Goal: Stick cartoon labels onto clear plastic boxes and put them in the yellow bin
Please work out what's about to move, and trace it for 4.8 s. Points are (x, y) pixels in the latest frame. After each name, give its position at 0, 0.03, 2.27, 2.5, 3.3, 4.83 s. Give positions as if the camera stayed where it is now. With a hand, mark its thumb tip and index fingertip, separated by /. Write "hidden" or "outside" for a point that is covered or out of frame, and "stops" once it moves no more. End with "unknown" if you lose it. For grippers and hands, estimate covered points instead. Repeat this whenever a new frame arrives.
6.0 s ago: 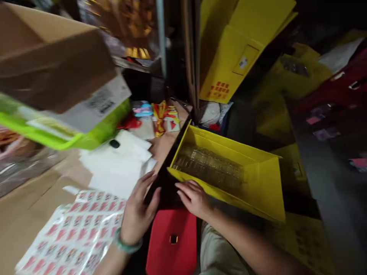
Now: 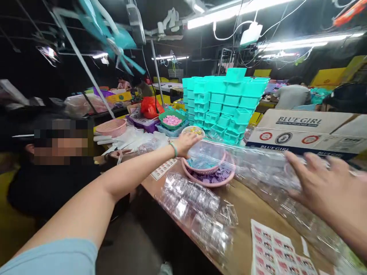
long stack of clear plastic boxes: (249, 160) (231, 150) hidden hidden hidden hidden
left hand: (190, 158)/(204, 138) (185, 154)/(196, 134) unknown

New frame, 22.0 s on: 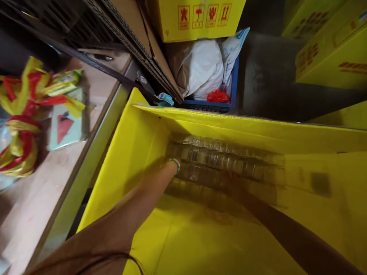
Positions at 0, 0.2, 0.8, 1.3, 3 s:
long stack of clear plastic boxes: (209, 177) (207, 177) (202, 175) (205, 176) hidden

